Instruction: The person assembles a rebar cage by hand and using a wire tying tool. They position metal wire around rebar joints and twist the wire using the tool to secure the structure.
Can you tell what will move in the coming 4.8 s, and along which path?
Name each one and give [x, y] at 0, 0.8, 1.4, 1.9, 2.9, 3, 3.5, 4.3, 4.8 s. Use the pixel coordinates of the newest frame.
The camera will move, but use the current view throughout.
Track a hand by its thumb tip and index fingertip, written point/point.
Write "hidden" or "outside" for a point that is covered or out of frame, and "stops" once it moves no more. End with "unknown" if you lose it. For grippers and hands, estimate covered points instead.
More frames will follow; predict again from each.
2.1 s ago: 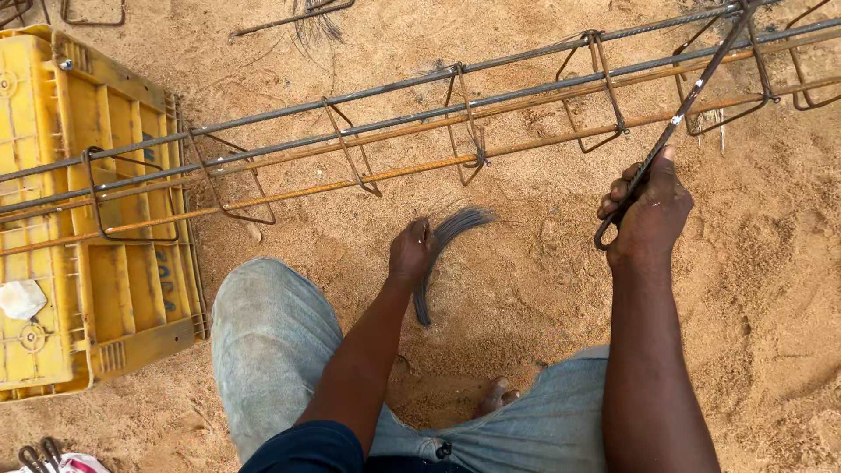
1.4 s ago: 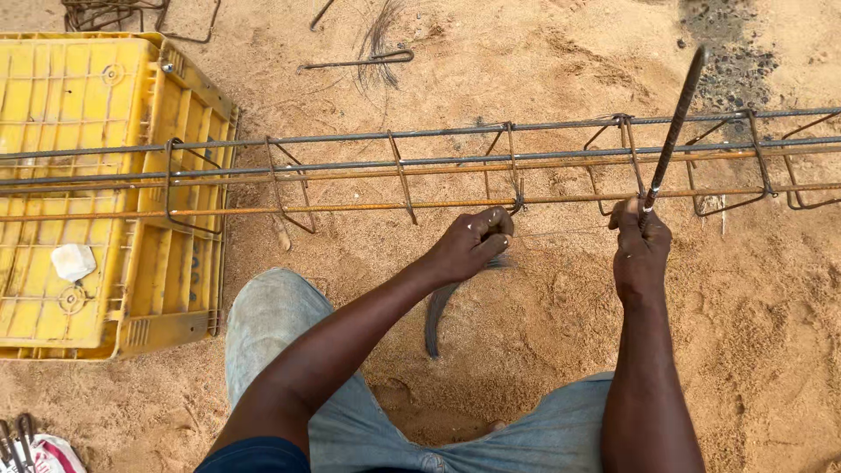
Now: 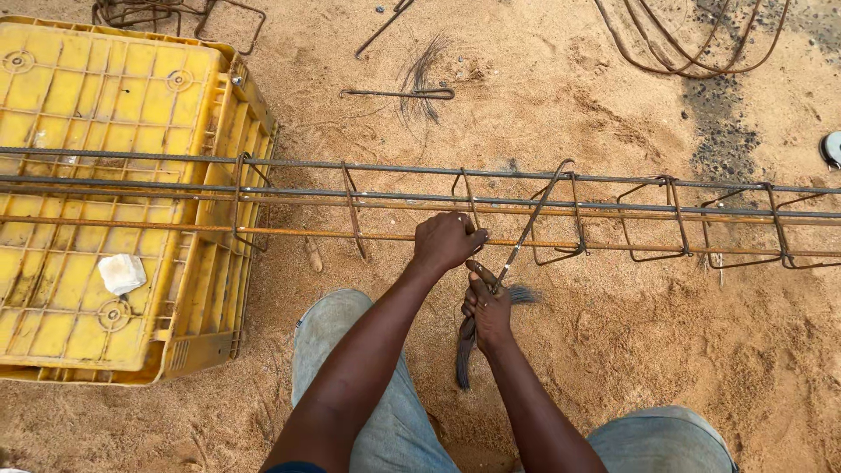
long metal tying hook with loop handle: [522, 239] [454, 217] [501, 261] [519, 341] [503, 354] [492, 366] [670, 196] [639, 197] [639, 197]
thin piece of binding wire: hidden hidden hidden hidden hidden hidden hidden [578, 260] [491, 204]
left hand: [488, 237]/[462, 246] [481, 240]/[468, 243] [480, 249]/[479, 235] [501, 265]/[474, 223] [473, 227]/[459, 228] [472, 228]/[460, 234] [509, 288]/[496, 291] [579, 288]/[576, 281] [492, 201]/[492, 203]
right hand: [472, 278]/[467, 268] [488, 250]/[484, 227] [478, 287]/[468, 284] [523, 383]/[530, 375] [527, 389]/[522, 421] [516, 389]/[516, 423] [659, 281]/[684, 249] [592, 260]/[588, 251] [516, 246]/[506, 246]

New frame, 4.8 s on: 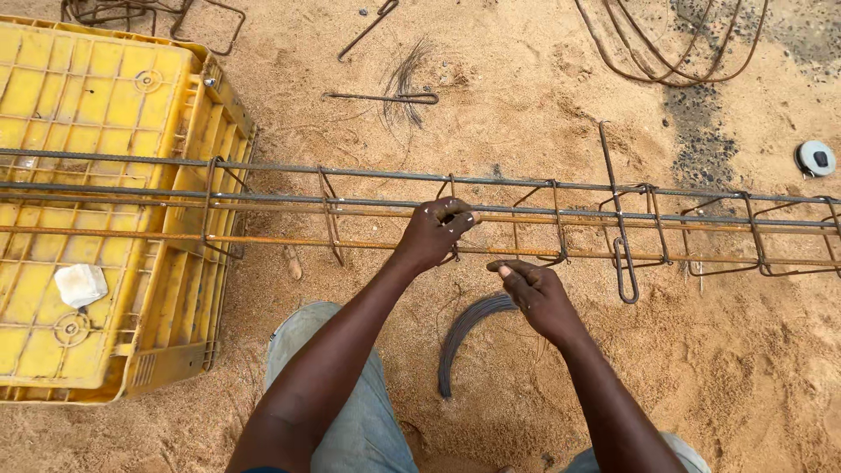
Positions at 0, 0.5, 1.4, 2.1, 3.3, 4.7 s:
long metal tying hook with loop handle: [618, 210] [618, 210] [618, 210] [618, 210] [571, 195] [531, 232]
thin piece of binding wire: [478, 226] [472, 202] [463, 168] [464, 166] [465, 182] [454, 182]
left hand: [480, 224]/[479, 225] [422, 155]/[409, 160] [464, 181]/[452, 185] [462, 189]/[454, 178] [461, 168]/[444, 132] [460, 211]/[456, 173]
right hand: [504, 268]/[493, 267] [510, 229]/[512, 225] [462, 195]/[454, 170] [509, 160]/[481, 183] [589, 206]/[609, 199] [561, 265]/[580, 280]

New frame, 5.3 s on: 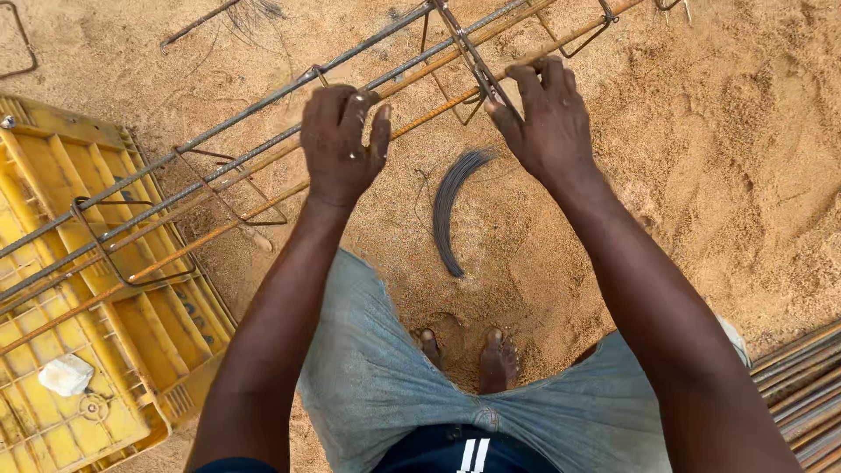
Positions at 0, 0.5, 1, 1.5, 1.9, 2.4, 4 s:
long metal tying hook with loop handle: [464, 39] [469, 4] [469, 4] [469, 4] [469, 4] [469, 4] hidden
thin piece of binding wire: hidden hidden hidden hidden [390, 184] [288, 216] hidden
left hand: [381, 112]/[371, 103] [455, 168]/[443, 175] [452, 179]/[441, 184] [495, 168]/[492, 157] [366, 203]/[370, 193] [275, 215]/[287, 221] [90, 285]/[102, 284]
right hand: [492, 107]/[516, 75] [621, 98]/[608, 115] [601, 63]/[580, 82] [515, 118]/[508, 114] [421, 179]/[419, 175] [294, 232]/[301, 224] unknown

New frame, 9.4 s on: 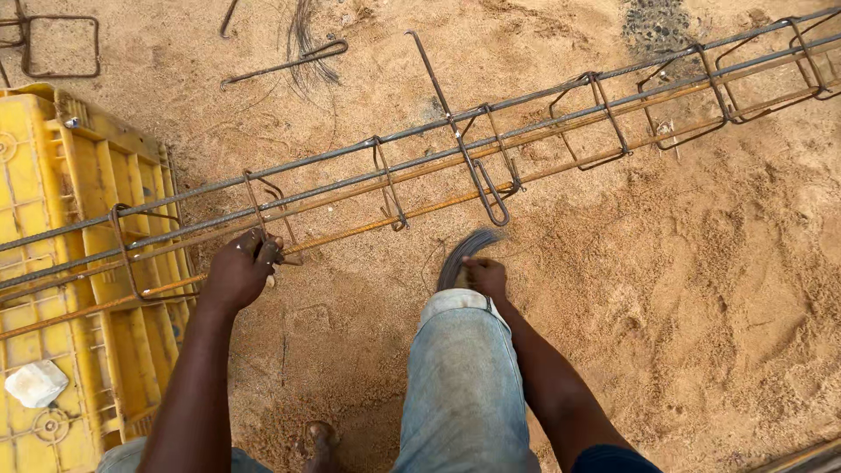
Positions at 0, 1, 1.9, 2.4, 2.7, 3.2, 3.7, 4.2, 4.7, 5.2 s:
long metal tying hook with loop handle: [457, 133] [457, 133] [457, 133] [457, 133] [457, 133] [457, 133] [457, 133] [452, 129] [341, 194] [361, 130]
thin piece of binding wire: hidden hidden [245, 187] [298, 156] [255, 203] [237, 133] [232, 122] [255, 163] [246, 173] [254, 169]
left hand: [278, 247]/[274, 255] [276, 247]/[274, 262] [218, 179]/[218, 175] [211, 172]/[202, 176] [260, 181]/[267, 184] [260, 163]/[252, 164] [256, 164]/[252, 160] [261, 175]/[256, 177] [255, 169]/[244, 161] [246, 161]/[243, 155]
right hand: [462, 254]/[464, 263] [502, 245]/[500, 245] unknown

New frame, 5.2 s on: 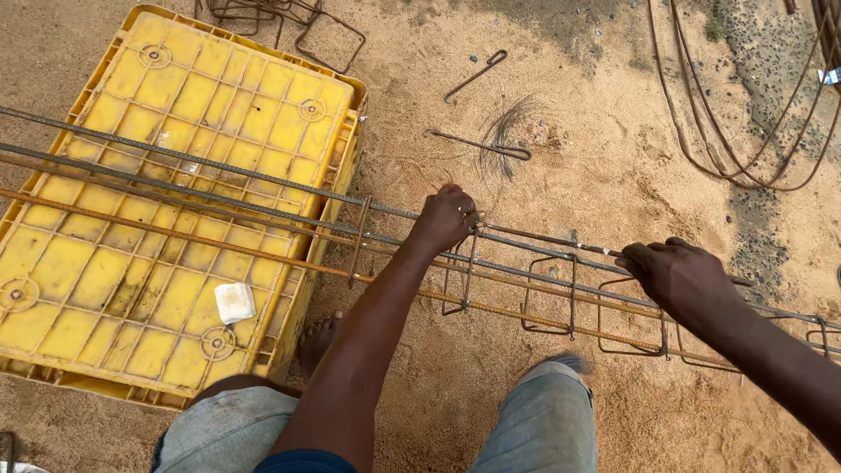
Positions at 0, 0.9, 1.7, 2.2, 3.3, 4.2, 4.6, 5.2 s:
long metal tying hook with loop handle: [591, 248] [588, 253] [592, 285] [584, 285] stops
thin piece of binding wire: hidden hidden hidden hidden [602, 444] [346, 363] [332, 292] [334, 291]
left hand: [478, 216]/[474, 209] [470, 236]/[475, 239] [470, 240]/[477, 232] [467, 236]/[477, 224] [489, 234]/[505, 211] [335, 254]/[311, 235] [329, 254]/[310, 260] [323, 254]/[312, 256]
right hand: [616, 270]/[624, 262] [626, 269]/[657, 275] [620, 341]/[636, 335] [549, 385]/[546, 396] [611, 371]/[604, 359] [344, 329]/[337, 320] [336, 314]/[331, 305] [335, 324]/[332, 316]

